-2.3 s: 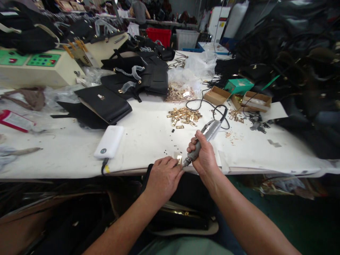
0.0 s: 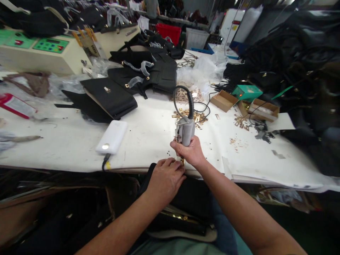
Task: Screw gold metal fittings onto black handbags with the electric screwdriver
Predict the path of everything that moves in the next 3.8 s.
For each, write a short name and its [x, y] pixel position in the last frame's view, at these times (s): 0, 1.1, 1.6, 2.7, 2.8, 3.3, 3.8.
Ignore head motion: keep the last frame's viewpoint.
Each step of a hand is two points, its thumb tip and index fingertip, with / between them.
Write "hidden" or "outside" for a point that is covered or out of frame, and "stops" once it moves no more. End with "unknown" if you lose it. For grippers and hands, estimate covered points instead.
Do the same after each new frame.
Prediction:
gray electric screwdriver: [185, 135] [272, 132] [267, 133] [208, 144] [209, 144] [211, 144] [212, 143]
black handbag: [181, 200] [187, 195] [187, 196] [182, 204] stops
right hand: [171, 143]/[178, 147] [260, 124]/[255, 133] [255, 126]/[250, 133] [195, 140]/[194, 150] [196, 140]/[195, 150] [199, 140]/[197, 150] [200, 139]/[198, 147]

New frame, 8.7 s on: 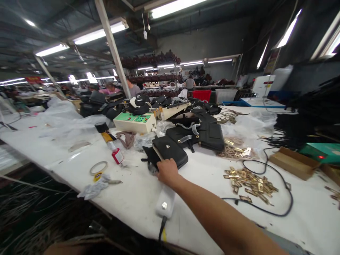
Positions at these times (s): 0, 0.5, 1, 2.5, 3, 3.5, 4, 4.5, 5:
black handbag: [169, 152] [228, 160] outside outside outside outside outside outside outside
gold metal fitting: hidden hidden hidden hidden hidden hidden hidden [268, 238] [266, 250]
right hand: [156, 173]/[158, 168] [259, 168]/[252, 167] unknown

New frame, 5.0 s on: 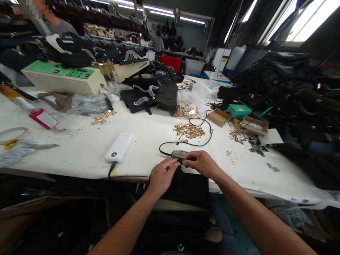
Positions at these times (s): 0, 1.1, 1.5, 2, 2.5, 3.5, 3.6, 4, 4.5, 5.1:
black handbag: [182, 197] [181, 198] [181, 198] [182, 200] [183, 206] [183, 208] [183, 208] stops
gold metal fitting: [181, 162] [179, 161] [179, 161] [181, 163] [181, 168] stops
left hand: [176, 163]/[179, 161] [177, 162]/[180, 162] [178, 160]/[180, 163] [179, 163]/[182, 165] [178, 176]/[180, 172] [180, 176]/[179, 178] stops
right hand: [184, 162]/[183, 164] [181, 162]/[175, 161] [182, 161]/[176, 161] [183, 162]/[180, 163] [183, 166]/[181, 166] [185, 166]/[182, 167] [185, 167]/[182, 167] [185, 171]/[182, 167] stops

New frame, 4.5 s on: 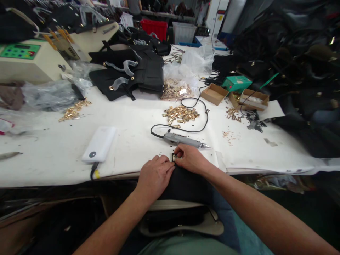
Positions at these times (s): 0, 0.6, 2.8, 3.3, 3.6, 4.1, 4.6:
black handbag: [180, 197] [179, 198] [181, 177] [179, 192] [178, 196] stops
gold metal backing plate: hidden hidden [238, 116] [175, 154] [173, 159] stops
left hand: [172, 167]/[173, 167] [173, 167]/[172, 169] [169, 172]/[175, 165] [173, 176]/[177, 167] stops
right hand: [178, 161]/[175, 156] [178, 161]/[175, 156] [241, 118]/[241, 117] [179, 156]/[176, 158] [178, 160]/[173, 160] [176, 156]/[174, 155] [173, 155]/[171, 156]

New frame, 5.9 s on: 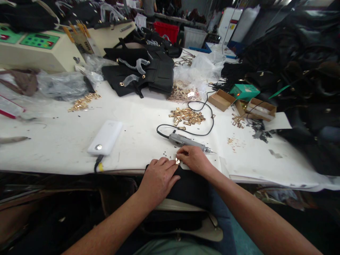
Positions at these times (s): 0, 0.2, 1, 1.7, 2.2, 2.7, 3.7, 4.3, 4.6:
gray electric screwdriver: [188, 142] [188, 142] [188, 142] [188, 142] [188, 142] [188, 142] [188, 142] [186, 139] [258, 123]
black handbag: [181, 198] [181, 199] [181, 199] [180, 196] [180, 196] [180, 196] [181, 199] [180, 193] [183, 185]
left hand: [178, 177]/[179, 167] [178, 176]/[179, 167] [178, 176]/[180, 168] [177, 176]/[180, 164] [177, 175]/[181, 163] [177, 175]/[181, 163] [177, 175]/[181, 164] [174, 173]/[182, 165] [172, 169]/[179, 161]
right hand: [178, 156]/[177, 157] [178, 155]/[177, 157] [178, 155]/[176, 157] [181, 155]/[179, 157] [181, 155]/[178, 157] [181, 155]/[177, 156] [183, 154]/[180, 154] [190, 146]/[190, 140] [259, 125]/[250, 124]

